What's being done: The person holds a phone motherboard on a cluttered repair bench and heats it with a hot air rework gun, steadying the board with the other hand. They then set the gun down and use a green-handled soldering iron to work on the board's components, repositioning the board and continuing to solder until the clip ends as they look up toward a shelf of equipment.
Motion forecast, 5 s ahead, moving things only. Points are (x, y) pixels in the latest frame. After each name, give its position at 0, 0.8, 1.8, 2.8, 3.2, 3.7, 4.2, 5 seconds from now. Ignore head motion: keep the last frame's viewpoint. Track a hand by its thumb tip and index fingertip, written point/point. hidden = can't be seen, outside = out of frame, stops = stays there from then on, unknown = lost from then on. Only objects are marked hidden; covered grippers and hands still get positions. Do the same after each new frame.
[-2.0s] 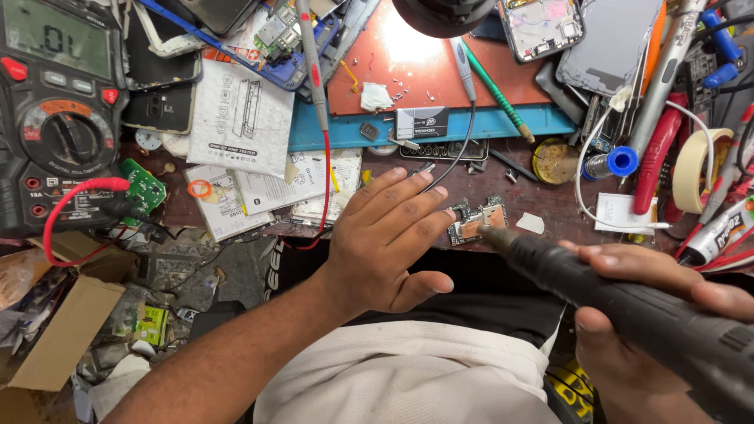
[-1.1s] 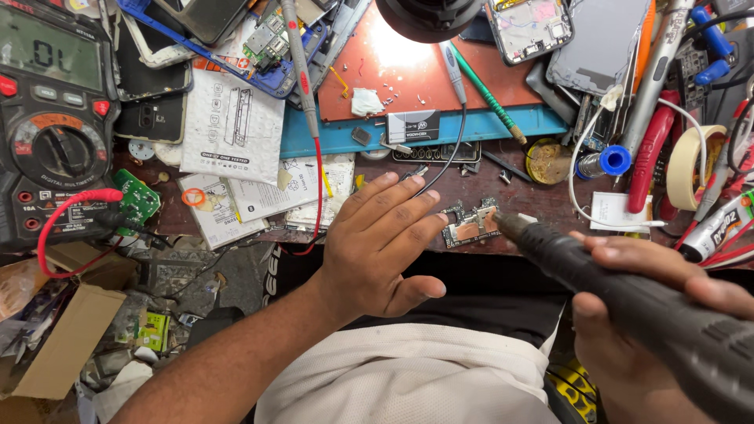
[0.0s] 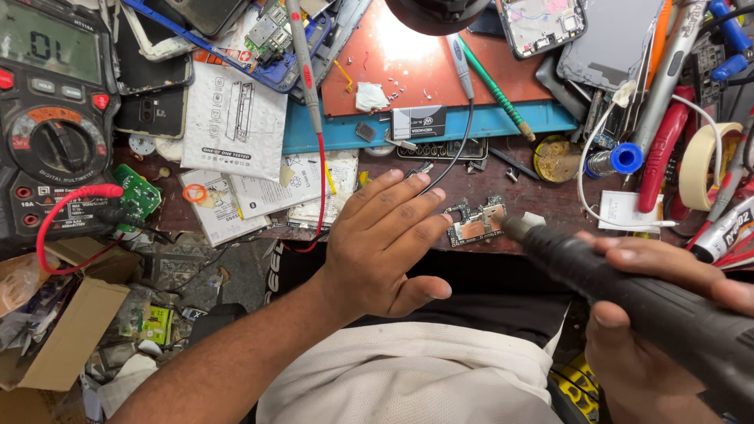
black hot air rework gun: (634, 299) (626, 311) (619, 314) (624, 300) (622, 307) (621, 309) (628, 311) (640, 302)
left hand: (454, 294)/(443, 219) (457, 294)/(443, 219) (453, 294)/(442, 218) (453, 289)/(439, 218) (460, 282)/(440, 221) (446, 237)/(441, 221) (437, 236)/(428, 229) (442, 237)/(432, 230)
right hand: (599, 316)/(717, 281) (594, 315)/(701, 284) (587, 323)/(678, 292) (586, 311)/(674, 279) (592, 320)/(695, 296) (602, 327)/(707, 300) (603, 323)/(695, 296) (605, 305)/(728, 286)

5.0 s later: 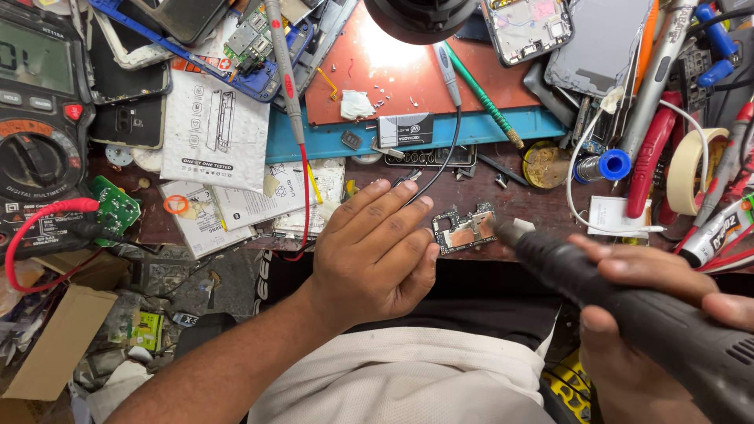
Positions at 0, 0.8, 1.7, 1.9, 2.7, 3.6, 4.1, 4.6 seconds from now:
black hot air rework gun: (629, 309) (628, 313) (604, 338) (608, 328) (609, 329) (609, 321) stops
right hand: (594, 311)/(715, 293) (579, 319)/(627, 284) (560, 330)/(673, 302) (557, 335)/(664, 301) (550, 332)/(659, 298) (553, 316)/(662, 286) (550, 325)/(658, 293) (552, 327)/(663, 293)

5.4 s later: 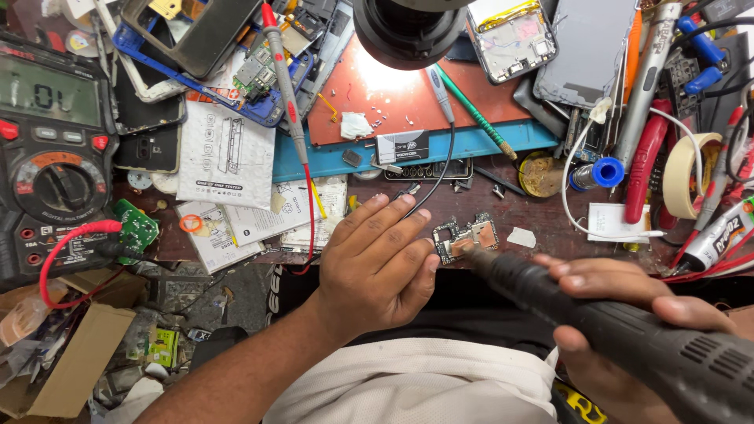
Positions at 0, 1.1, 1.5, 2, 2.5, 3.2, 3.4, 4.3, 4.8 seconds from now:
right hand: (556, 332)/(655, 294) (552, 324)/(620, 283) (550, 334)/(629, 292) (550, 328)/(631, 290) (554, 325)/(644, 296) (560, 328)/(651, 295) (558, 326)/(646, 288) (568, 333)/(627, 287) (567, 332)/(622, 286)

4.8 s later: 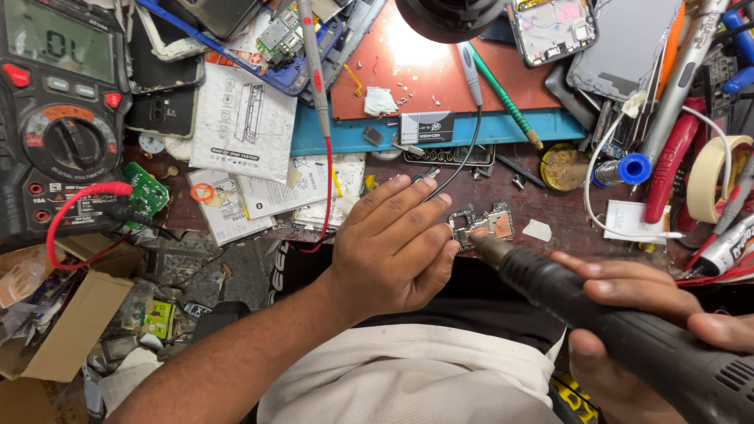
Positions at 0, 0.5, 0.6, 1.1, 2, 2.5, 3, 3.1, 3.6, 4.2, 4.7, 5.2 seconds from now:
black hot air rework gun: (617, 325) (619, 324) (626, 317) (623, 321) (614, 323) (615, 327) (610, 329) (619, 321) (621, 320) (643, 307) stops
right hand: (576, 327)/(637, 285) (576, 327)/(648, 289) (579, 323)/(654, 287) (569, 320)/(641, 277) (568, 324)/(630, 290) (563, 319)/(620, 284) (561, 322)/(670, 298) (563, 316)/(645, 286) (567, 320)/(680, 297) (604, 309)/(729, 298) (611, 309)/(747, 303) (620, 315)/outside

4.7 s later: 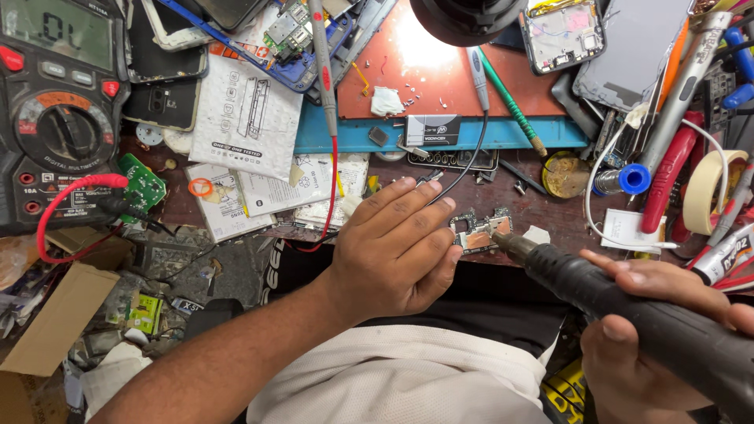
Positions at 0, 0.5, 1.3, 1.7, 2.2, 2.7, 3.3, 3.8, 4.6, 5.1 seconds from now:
black hot air rework gun: (634, 316) (637, 319) (635, 318) (631, 324) (619, 329) (612, 336) (617, 330) (617, 329) (611, 337) (612, 339)
right hand: (605, 316)/(738, 314) (614, 322)/(746, 316) (600, 321)/(724, 311) (592, 329)/(640, 291) (572, 330)/(650, 298) (567, 338)/(676, 315) (569, 331)/(645, 297) (571, 336)/(618, 295) (567, 335)/(655, 312) (572, 338)/(631, 299)

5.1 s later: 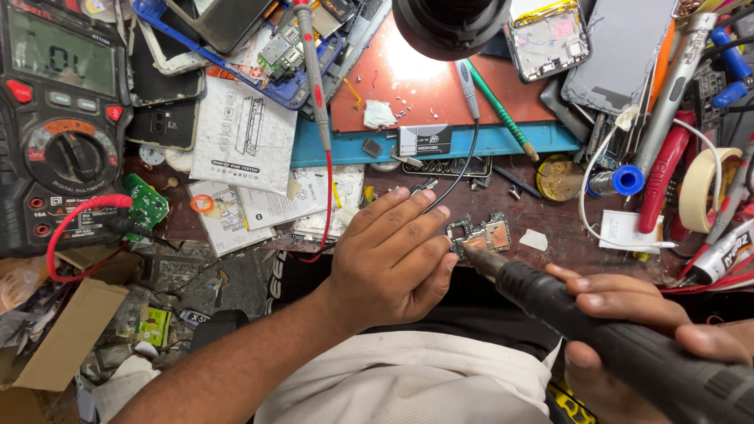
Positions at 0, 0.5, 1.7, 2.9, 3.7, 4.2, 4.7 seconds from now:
right hand: (573, 341)/(630, 300) (572, 342)/(648, 307) (571, 337)/(664, 311) (571, 342)/(665, 316) (572, 348)/(678, 327) (565, 344)/(663, 316) (568, 347)/(668, 314)

